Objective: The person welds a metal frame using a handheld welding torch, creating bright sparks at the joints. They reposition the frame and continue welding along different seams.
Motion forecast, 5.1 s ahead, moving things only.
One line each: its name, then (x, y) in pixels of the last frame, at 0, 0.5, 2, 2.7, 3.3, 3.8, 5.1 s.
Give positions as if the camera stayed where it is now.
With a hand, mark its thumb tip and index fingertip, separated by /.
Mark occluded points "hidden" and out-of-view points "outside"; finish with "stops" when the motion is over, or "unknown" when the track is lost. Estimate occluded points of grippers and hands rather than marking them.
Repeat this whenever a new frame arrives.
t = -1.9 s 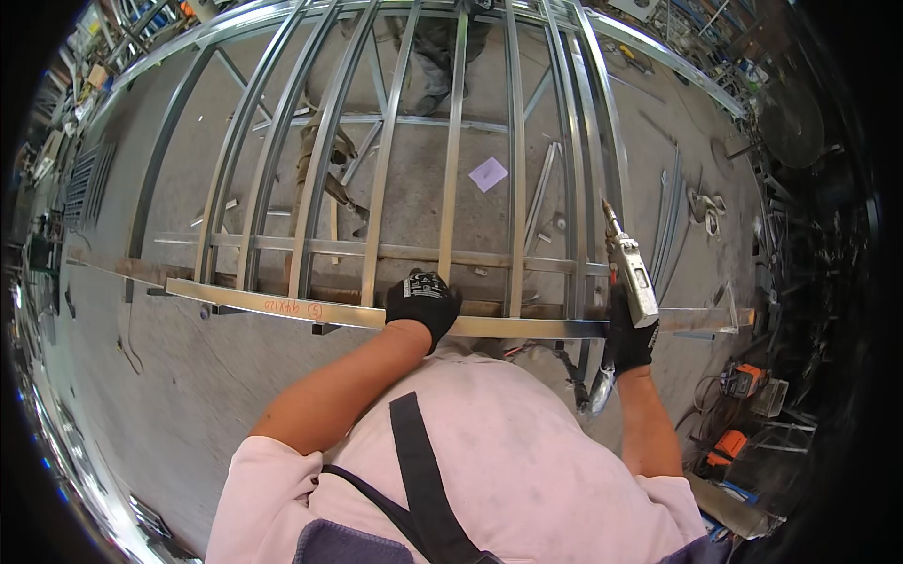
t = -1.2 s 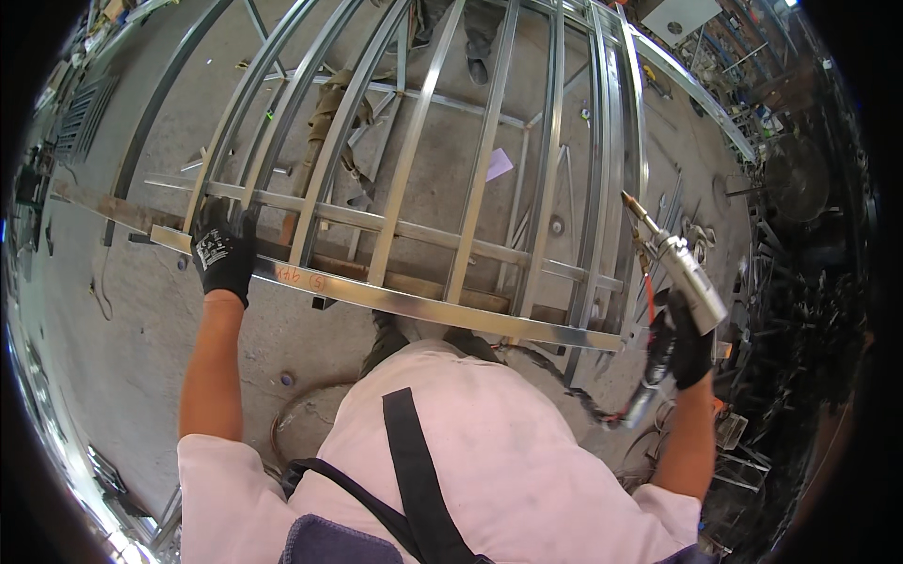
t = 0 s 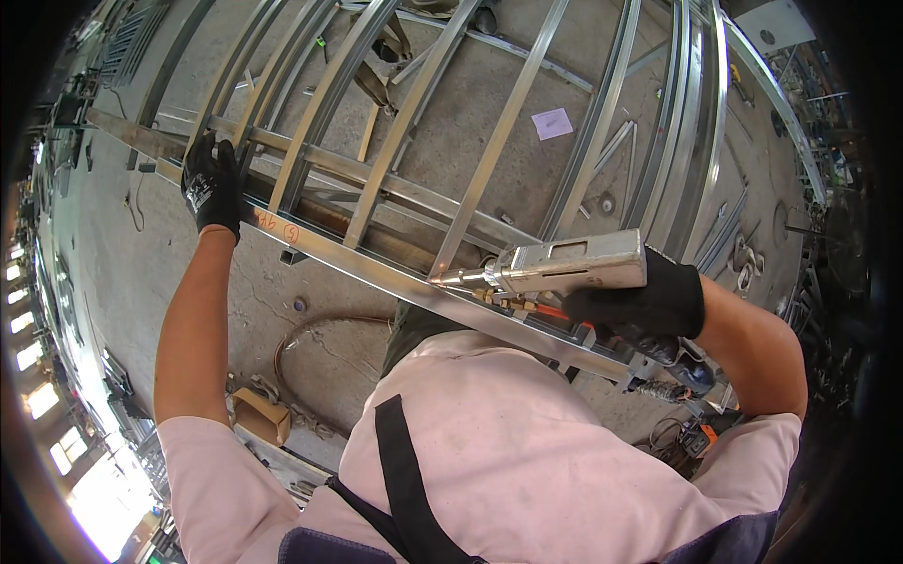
handheld laser welding torch: (564, 265) (566, 267) (577, 276) (608, 278) (606, 300) (598, 290) (605, 284)
right hand: (568, 310)/(550, 284) (565, 310)/(548, 285) (576, 319)/(551, 287) (609, 323)/(592, 288) (575, 320)/(580, 311) (566, 298)/(572, 288) (576, 299)/(580, 291)

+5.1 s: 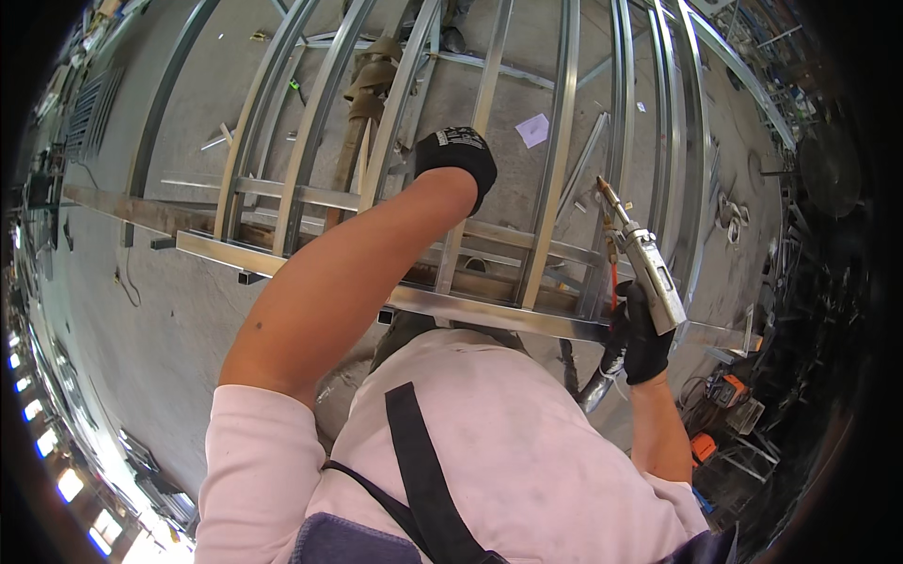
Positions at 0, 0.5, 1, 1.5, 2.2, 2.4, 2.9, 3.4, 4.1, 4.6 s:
handheld laser welding torch: (649, 275) (651, 276) (677, 267) (587, 273) (562, 254) (561, 253) (563, 256) (566, 258) (577, 273) (623, 279)
left hand: (477, 161)/(463, 166) (478, 162)/(463, 166) (472, 165)/(459, 167) (463, 168)/(459, 164) (464, 163)/(457, 165) (465, 163)/(456, 166) (463, 165)/(456, 164) (458, 171)/(453, 165) (458, 163)/(450, 162) (399, 116)/(360, 131)
right hand: (630, 292)/(630, 285) (630, 291)/(630, 284) (658, 288)/(651, 286) (590, 316)/(568, 284) (571, 290)/(551, 277) (570, 289)/(547, 275) (569, 291)/(545, 274) (572, 293)/(550, 280) (585, 308)/(555, 284) (620, 321)/(613, 286)

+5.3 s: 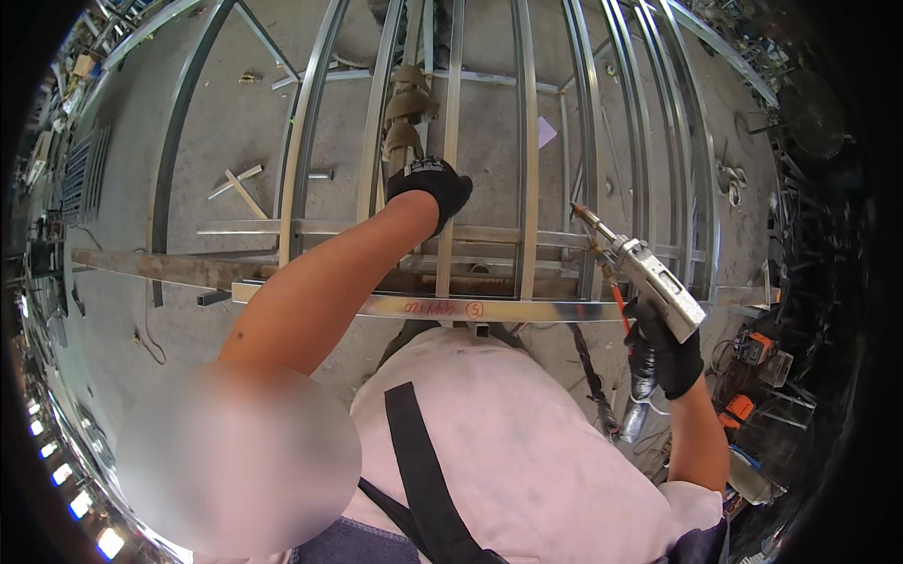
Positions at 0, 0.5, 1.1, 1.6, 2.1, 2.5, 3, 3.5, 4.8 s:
handheld laser welding torch: (653, 285) (620, 279) (593, 256) (567, 250) (557, 250) (558, 251) (557, 253) (562, 256) (592, 256)
left hand: (464, 181)/(440, 191) (446, 190)/(438, 193) (454, 190)/(445, 195) (451, 192)/(444, 194) (449, 189)/(441, 196) (446, 192)/(439, 193) (440, 207)/(437, 195) (439, 204)/(434, 192) (453, 160)/(415, 162)
right hand: (636, 316)/(637, 299) (603, 309)/(605, 270) (605, 301)/(592, 274) (575, 287)/(556, 269) (568, 282)/(544, 270) (567, 286)/(541, 269) (566, 287)/(536, 270) (572, 291)/(544, 275) (598, 295)/(583, 265)

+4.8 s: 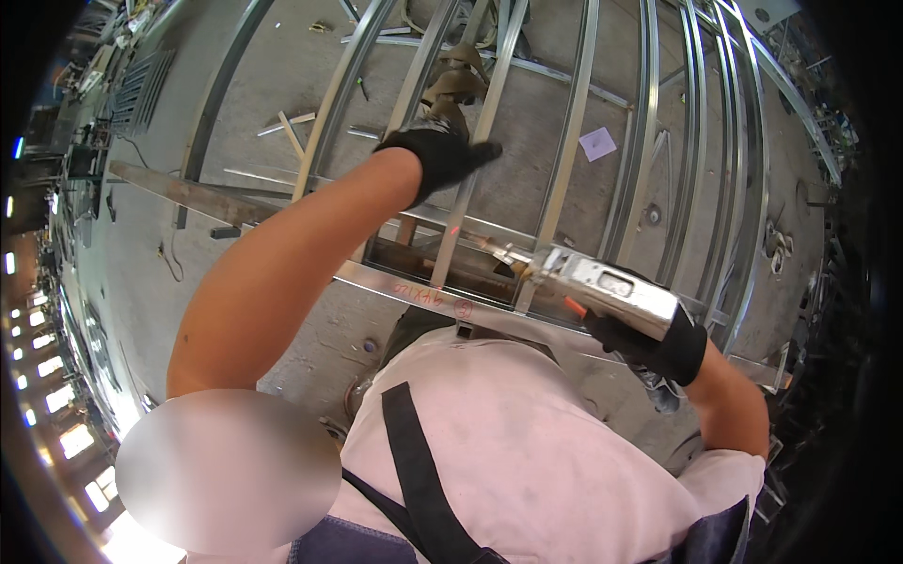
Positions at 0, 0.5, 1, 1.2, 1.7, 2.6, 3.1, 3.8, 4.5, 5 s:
handheld laser welding torch: (600, 288) (606, 297) (609, 301) (605, 300) (599, 297) (581, 290) (580, 292) (591, 295) (599, 295) (598, 298)
left hand: (483, 150)/(448, 144) (419, 145)/(399, 144) (416, 152)/(406, 157) (413, 175)/(391, 169) (394, 247)/(365, 245) (394, 246)/(366, 241) (392, 246)/(365, 243) (393, 247)/(366, 246) (381, 251)/(361, 252) (392, 249)/(370, 254)
right hand: (593, 331)/(590, 294) (580, 313)/(604, 284) (586, 313)/(611, 291) (584, 310)/(609, 287) (575, 307)/(608, 280) (561, 304)/(588, 277) (562, 306)/(591, 279) (568, 305)/(601, 280) (575, 306)/(606, 279) (575, 308)/(607, 280)

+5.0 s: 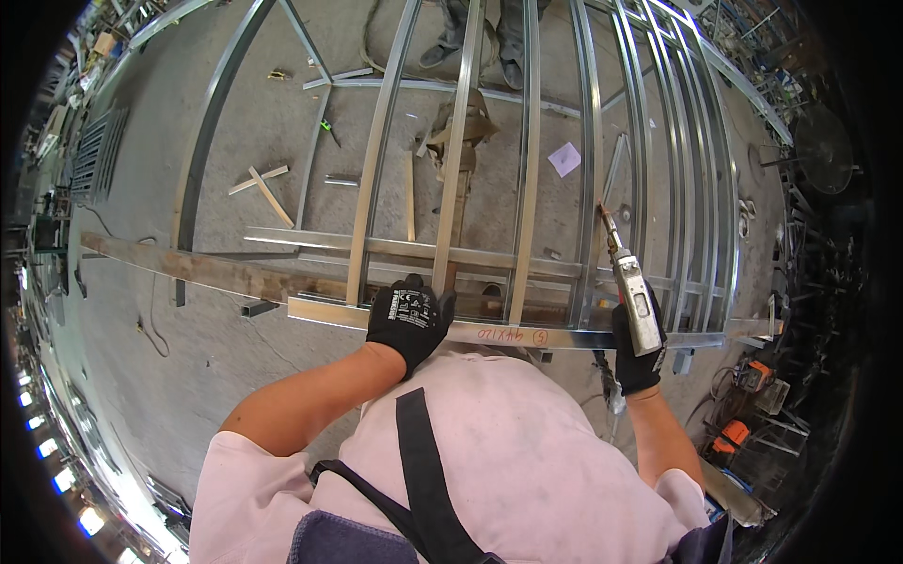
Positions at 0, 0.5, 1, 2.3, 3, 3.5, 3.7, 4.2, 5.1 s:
handheld laser welding torch: (635, 302) (636, 300) (635, 300) (634, 302) (633, 300) (634, 300) (633, 301) (634, 301) (550, 265)
left hand: (449, 297)/(421, 306) (453, 297)/(424, 305) (453, 297)/(423, 302) (311, 295)/(292, 293) (387, 301)/(363, 285) (449, 302)/(421, 309) (445, 300)/(420, 307) (447, 301)/(421, 306) (294, 271)/(291, 266)
right hand: (619, 314)/(639, 286) (620, 313)/(639, 287) (620, 313)/(639, 287) (619, 314)/(639, 285) (618, 312)/(639, 283) (618, 312)/(640, 283) (619, 312)/(640, 283) (619, 315)/(640, 287) (554, 300)/(544, 292)

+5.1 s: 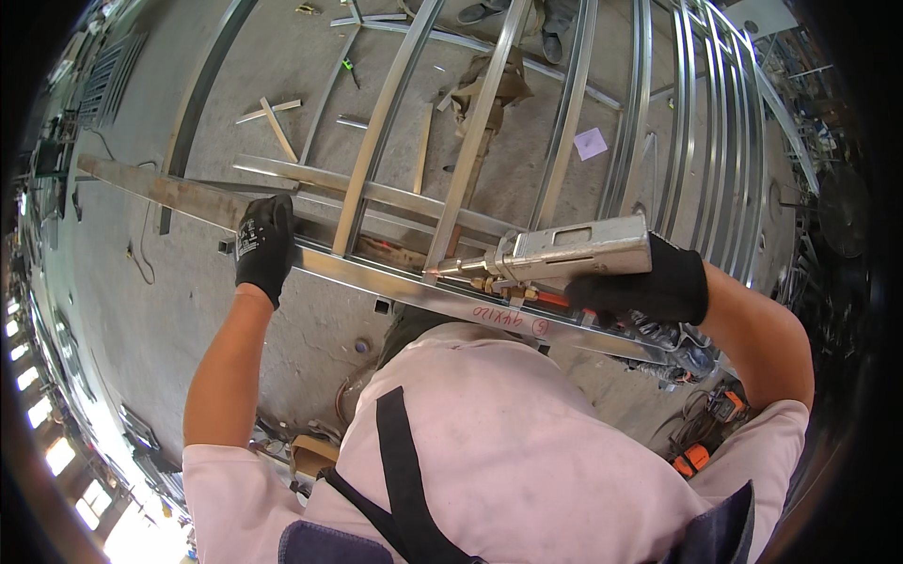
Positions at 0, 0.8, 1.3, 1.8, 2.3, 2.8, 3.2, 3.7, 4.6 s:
handheld laser welding torch: (571, 251) (560, 255) (560, 256) (566, 260) (569, 263) (576, 272) (711, 298) (711, 397) (743, 370)
metal frame with parallel bars: (600, 124) (600, 124) (600, 124) (600, 124) (600, 124) (600, 124) (600, 124) (600, 124) (654, 103)
left hand: (284, 208)/(282, 202) (279, 207)/(280, 205) (274, 205)/(279, 203) (275, 206)/(279, 204) (274, 207)/(278, 206) (273, 205)/(271, 197) (358, 315)/(364, 306) (585, 342)/(565, 344) (542, 302)/(545, 317)
right hand: (571, 293)/(558, 280) (560, 296)/(545, 282) (558, 297)/(547, 285) (562, 303)/(540, 280) (564, 300)/(539, 278) (573, 312)/(548, 279) (692, 337)/(690, 301) (689, 419)/(698, 398) (732, 384)/(739, 362)

